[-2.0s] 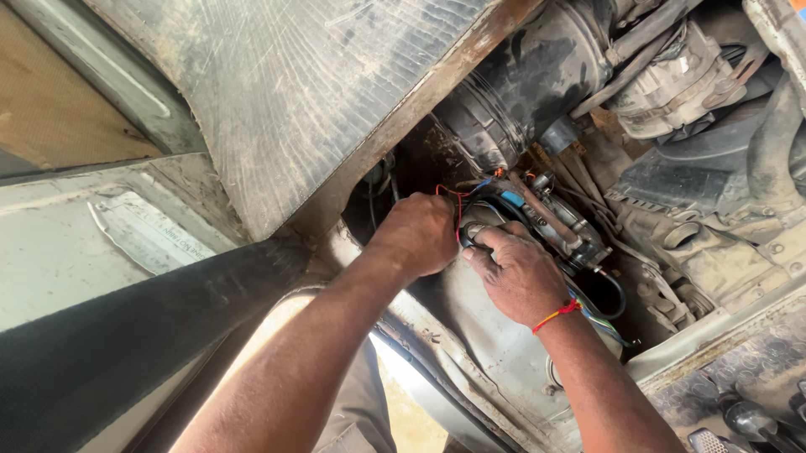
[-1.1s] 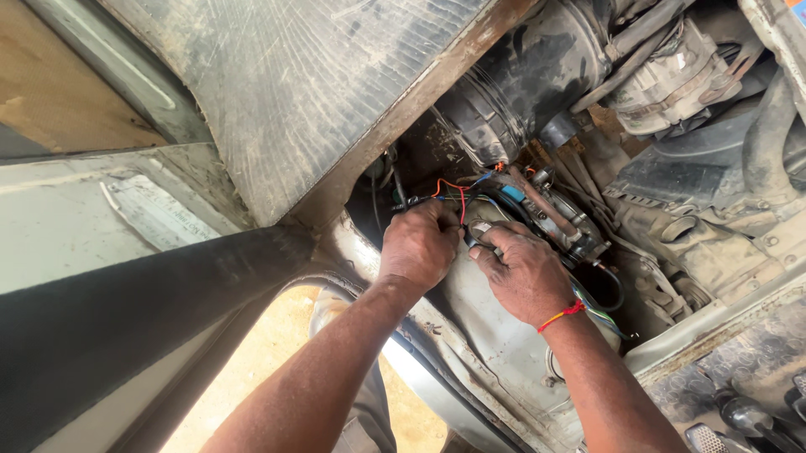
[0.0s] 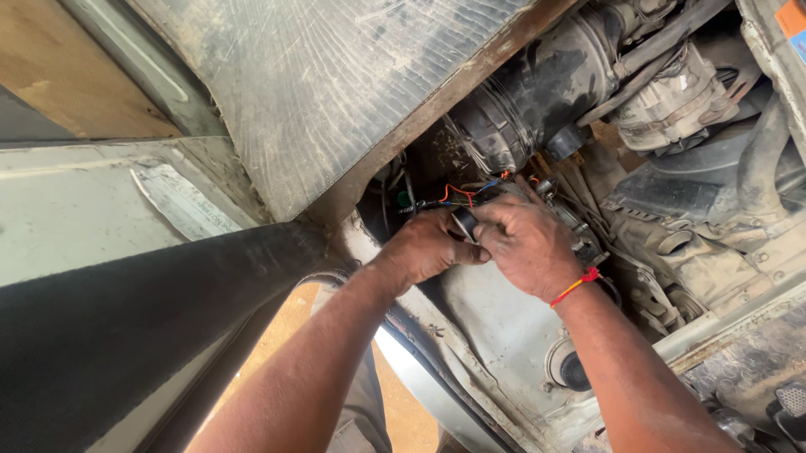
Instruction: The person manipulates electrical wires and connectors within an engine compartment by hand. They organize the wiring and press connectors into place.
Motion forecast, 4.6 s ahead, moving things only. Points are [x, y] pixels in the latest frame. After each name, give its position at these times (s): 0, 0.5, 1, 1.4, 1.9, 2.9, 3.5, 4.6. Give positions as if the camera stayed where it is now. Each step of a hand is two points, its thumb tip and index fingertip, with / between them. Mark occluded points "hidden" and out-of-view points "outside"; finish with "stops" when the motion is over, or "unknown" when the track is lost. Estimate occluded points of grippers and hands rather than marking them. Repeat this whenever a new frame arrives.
roll of black electrical tape: [465, 224] [460, 213] [464, 210] [467, 216] [472, 223] [471, 217] [469, 213] [493, 243]
bundle of red, orange and black wires: [469, 201] [470, 203] [478, 203] [484, 207] [482, 207] [486, 211] [483, 210] [477, 215]
left hand: [487, 261]/[473, 239] [483, 237]/[473, 251] [484, 220]/[482, 225] [482, 201]/[461, 219] [466, 206]/[454, 232] [465, 245]/[469, 237] [478, 235]/[459, 226] [470, 233]/[459, 231]
right hand: [479, 230]/[479, 215] [482, 214]/[481, 205] [485, 214]/[494, 195] [487, 215]/[502, 195] [486, 219]/[498, 196] [489, 238]/[486, 187] [488, 236]/[489, 178] [493, 249]/[493, 232]

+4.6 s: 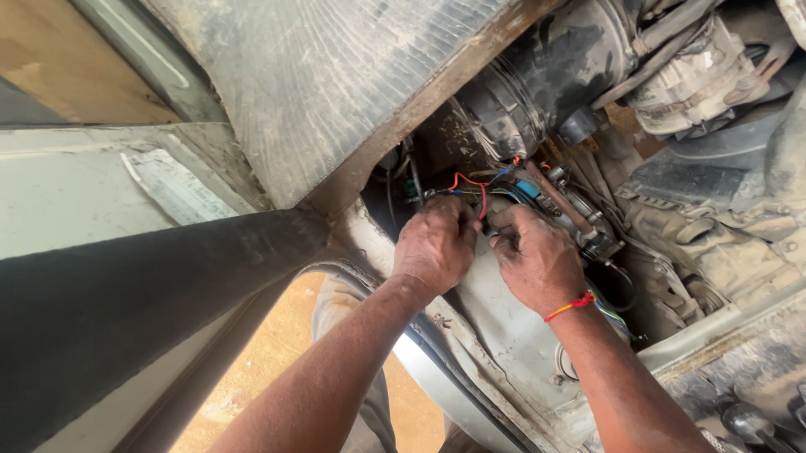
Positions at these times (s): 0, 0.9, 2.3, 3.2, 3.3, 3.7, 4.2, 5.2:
roll of black electrical tape: [500, 234] [502, 235] [469, 241] [469, 205] [469, 203] [478, 210] [490, 213] [503, 209]
left hand: [477, 223]/[465, 222] [476, 223]/[468, 218] [485, 272]/[472, 221] [491, 201]/[462, 194] [493, 196]/[458, 189] [475, 188]/[450, 202] [471, 183]/[461, 205] [479, 225]/[486, 205]
right hand: [500, 240]/[500, 223] [497, 248]/[507, 225] [504, 216]/[492, 227] [494, 215]/[493, 213] [496, 216]/[493, 216] [496, 219]/[494, 217] [480, 237]/[484, 215] [481, 214]/[511, 220]

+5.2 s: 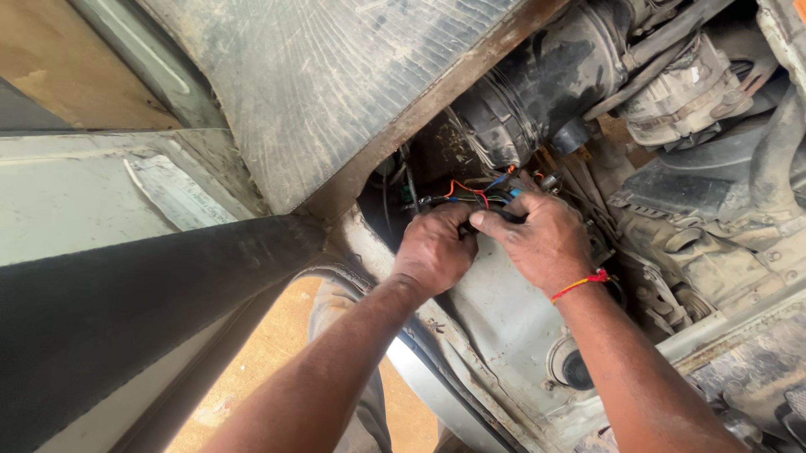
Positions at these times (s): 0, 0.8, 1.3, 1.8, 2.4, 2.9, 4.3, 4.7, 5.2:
roll of black electrical tape: [499, 216] [475, 226] [471, 215] [470, 205] [475, 205] [498, 218] [494, 197] [476, 201] [481, 208]
bundle of red, orange and black wires: [482, 200] [485, 203] [486, 197] [493, 206] [487, 201] [482, 202] [465, 197] [446, 192] [464, 191]
left hand: [475, 232]/[482, 212] [498, 254]/[479, 213] [495, 233]/[479, 206] [479, 218]/[472, 180] [475, 217]/[479, 189] [471, 213]/[459, 192] [484, 225]/[490, 217] [505, 230]/[479, 225] [503, 231]/[483, 232]
right hand: [477, 221]/[506, 227] [469, 191]/[498, 180] [491, 199]/[496, 178] [498, 194]/[507, 181] [487, 222]/[509, 179] [500, 239]/[506, 208] [481, 203]/[495, 179] [461, 189]/[478, 176] [495, 199]/[491, 181]

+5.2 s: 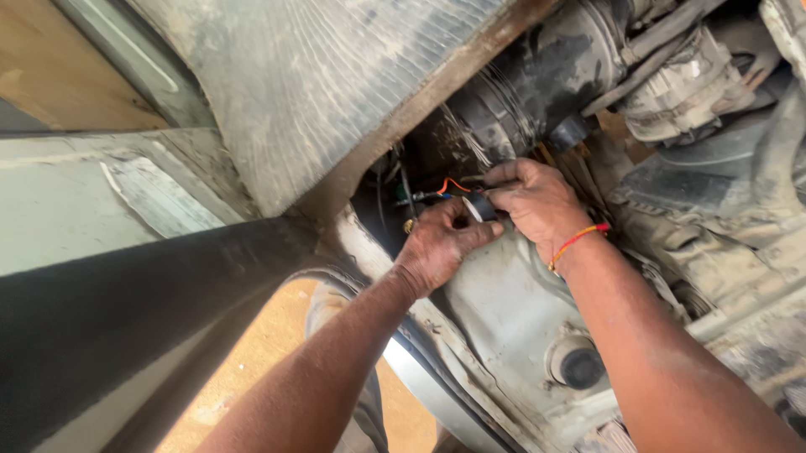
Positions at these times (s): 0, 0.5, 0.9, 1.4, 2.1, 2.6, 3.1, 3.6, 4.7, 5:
roll of black electrical tape: [479, 208] [476, 196] [480, 201] [491, 203] [514, 211] [467, 200] [452, 185] [469, 196] [454, 192] [461, 192]
bundle of red, orange and black wires: [461, 190] [490, 194] [490, 199] [486, 203] [483, 205] [445, 192] [507, 202] [507, 202] [495, 198] [500, 183]
left hand: [500, 231]/[480, 232] [480, 205]/[469, 202] [477, 202]/[479, 216] [480, 214]/[475, 219] [484, 224]/[485, 217] [497, 228]/[477, 208] [480, 199]/[468, 195] [495, 217]/[481, 216] [471, 202]/[475, 206] [468, 203]/[464, 190]
right hand: [493, 198]/[488, 181] [497, 197]/[511, 181] [501, 198]/[507, 184] [494, 230]/[495, 176] [504, 216]/[511, 193] [455, 203]/[461, 175] outside outside [471, 210]/[474, 200] [479, 212]/[477, 207]

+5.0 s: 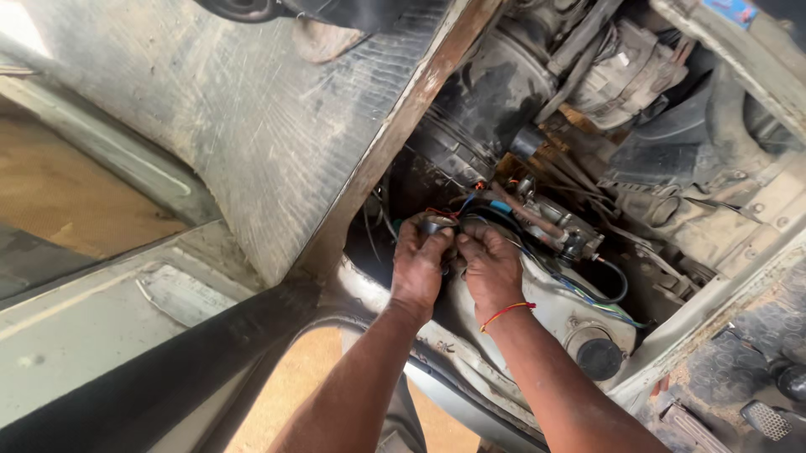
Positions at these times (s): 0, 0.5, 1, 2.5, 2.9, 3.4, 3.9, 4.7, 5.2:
roll of black electrical tape: [437, 225] [444, 231] [452, 241] [472, 223] [453, 211] [433, 220] [427, 234] [446, 237] [450, 233]
bundle of red, orange and black wires: [453, 219] [461, 219] [457, 225] [437, 219] [423, 219] [405, 220] [435, 245] [441, 223] [444, 224]
left hand: [444, 234]/[440, 222] [444, 230]/[434, 218] [442, 228]/[438, 238] [461, 243]/[454, 227] [462, 242]/[455, 229] [463, 244]/[445, 230] [443, 220]/[434, 215] [440, 226]/[428, 233] [436, 223]/[433, 229]
right hand: [460, 237]/[458, 233] [463, 244]/[465, 239] [466, 250]/[463, 242] [463, 224]/[477, 202] [444, 223]/[445, 198] [432, 217]/[420, 196] [448, 225]/[442, 218] [464, 244]/[473, 227] [464, 242]/[465, 218]

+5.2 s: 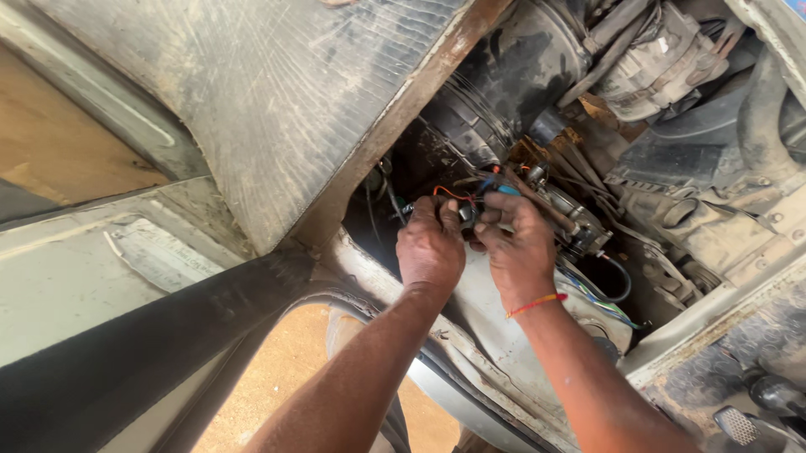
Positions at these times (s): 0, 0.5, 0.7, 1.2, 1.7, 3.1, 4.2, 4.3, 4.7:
roll of black electrical tape: [466, 215] [478, 214] [494, 205] [503, 216] [506, 209] [510, 213] [501, 197] [502, 195] [482, 180]
left hand: [453, 202]/[447, 209] [474, 212]/[453, 205] [478, 219]/[464, 218] [483, 181]/[460, 193] [491, 177]/[460, 206] [497, 221]/[468, 208] [472, 203]/[479, 201] [476, 203]/[478, 201] [473, 209]/[476, 211]
right hand: [479, 227]/[484, 201] [480, 214]/[481, 195] [500, 202]/[501, 182] [512, 212]/[516, 189] [511, 214]/[517, 192] [508, 218]/[515, 202] [503, 188]/[508, 174] [502, 182]/[513, 171] [480, 171]/[487, 156]

